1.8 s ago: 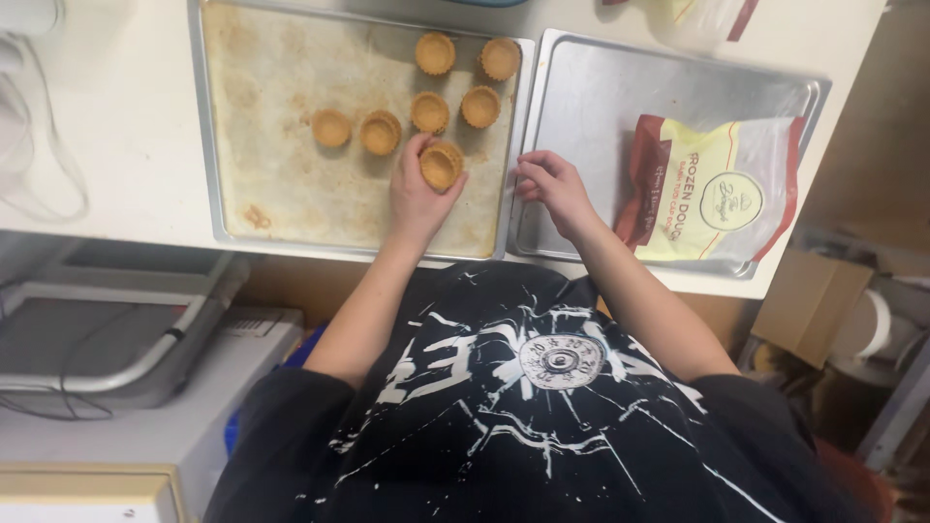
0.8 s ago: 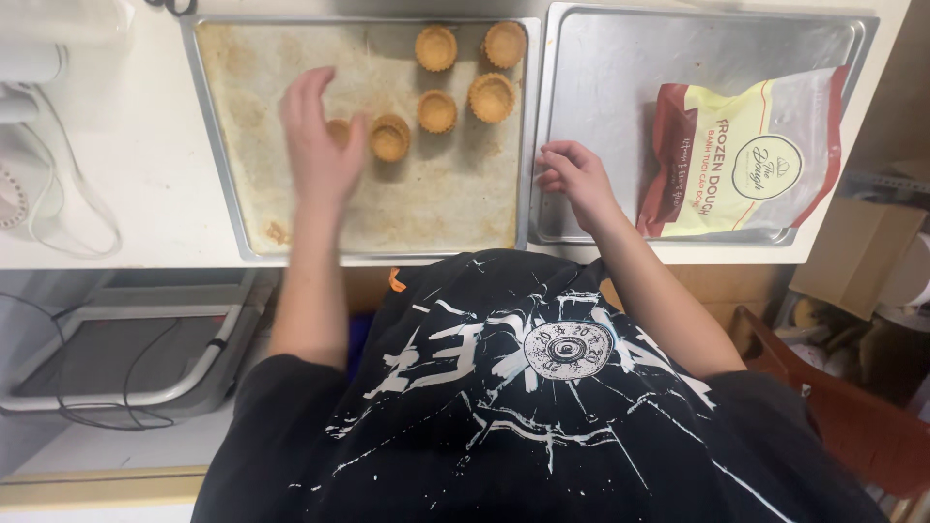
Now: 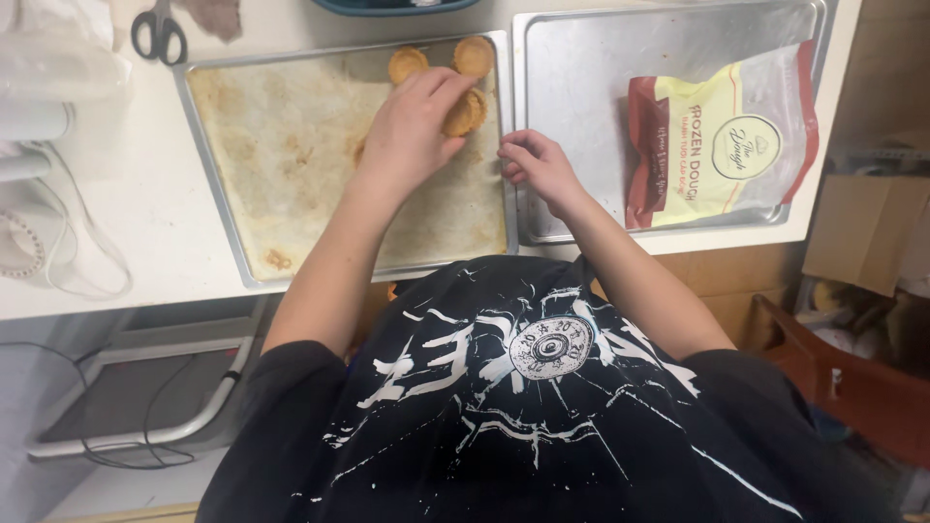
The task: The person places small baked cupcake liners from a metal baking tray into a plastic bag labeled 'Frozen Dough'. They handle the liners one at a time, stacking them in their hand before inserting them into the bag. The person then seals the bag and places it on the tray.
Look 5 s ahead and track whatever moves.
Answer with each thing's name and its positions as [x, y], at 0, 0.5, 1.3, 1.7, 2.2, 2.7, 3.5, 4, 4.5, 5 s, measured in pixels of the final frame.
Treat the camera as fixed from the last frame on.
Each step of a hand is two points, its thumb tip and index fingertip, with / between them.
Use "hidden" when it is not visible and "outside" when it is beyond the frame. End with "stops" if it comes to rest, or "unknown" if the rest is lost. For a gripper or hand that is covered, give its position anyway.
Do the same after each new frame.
frozen dough plastic bag: [721, 141] [721, 141] [721, 141] [721, 141] [721, 141] [721, 141] [697, 149] [704, 167] [710, 179] [632, 203]
tall stack of tart shells: [466, 113] [461, 110] [475, 116] [477, 116] [508, 121] [773, 168] [819, 172] [692, 174] [678, 193] [622, 213]
short stack of tart shells: [456, 113] [460, 106] [477, 111] [479, 112] [531, 126] [835, 197] [893, 177] hidden hidden hidden
left hand: [459, 142]/[468, 81] [465, 144]/[472, 66] [476, 141]/[461, 67] [470, 122]/[457, 73] [412, 140]/[411, 101] [528, 155]/[529, 125] [696, 221]/[708, 208] [688, 243]/[706, 239] [649, 235]/[672, 233] [567, 242]/[586, 235]
right hand: [509, 147]/[502, 145] [489, 109]/[487, 87] [476, 115]/[477, 86] [479, 118]/[477, 87] [529, 129]/[494, 90] [828, 204]/[758, 119] [873, 176]/[754, 137] [697, 180]/[663, 141] [698, 211]/[698, 160] [669, 178]/[649, 149]

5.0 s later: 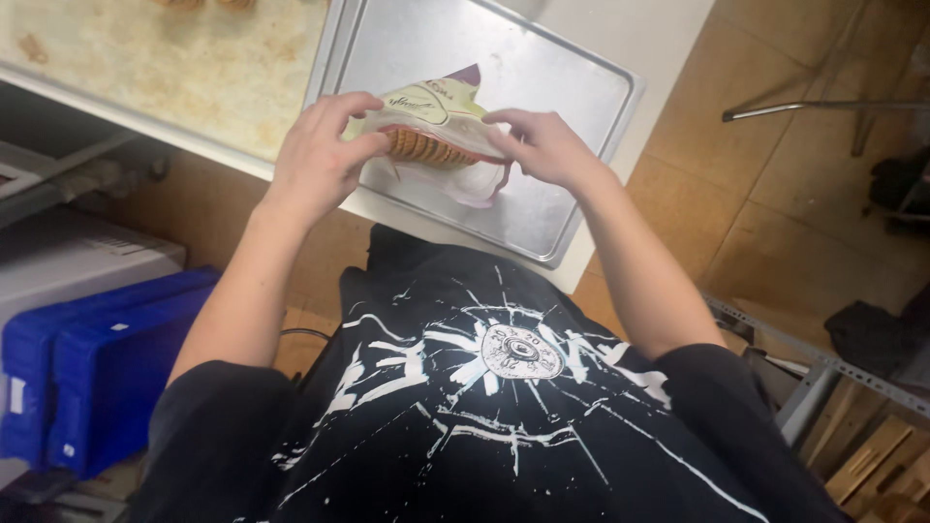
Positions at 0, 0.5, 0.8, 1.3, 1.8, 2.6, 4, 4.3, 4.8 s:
frozen dough plastic bag: [433, 134] [423, 147] [459, 159] [461, 153] [457, 159] [439, 155] [372, 130] [396, 122] [470, 171]
tall stack of tart shells: [429, 148] [433, 148] [475, 155] [479, 156] [476, 155] [470, 155] [421, 154] [437, 138] hidden
small stack of tart shells: outside outside outside outside outside outside outside outside [470, 153]
left hand: [364, 152]/[380, 147] [357, 149]/[364, 146] [401, 170]/[410, 140] [409, 151]/[410, 138] [394, 150]/[392, 148] [397, 148]/[398, 135] [83, 5]/outside [192, 6]/outside [468, 187]/[484, 152]
right hand: [494, 152]/[488, 120] [528, 150]/[502, 137] [564, 164]/[549, 156] [540, 191]/[548, 160] [558, 184]/[568, 179] [533, 193]/[545, 169] [447, 199]/[463, 161] [462, 194]/[473, 159] [474, 217]/[476, 207]

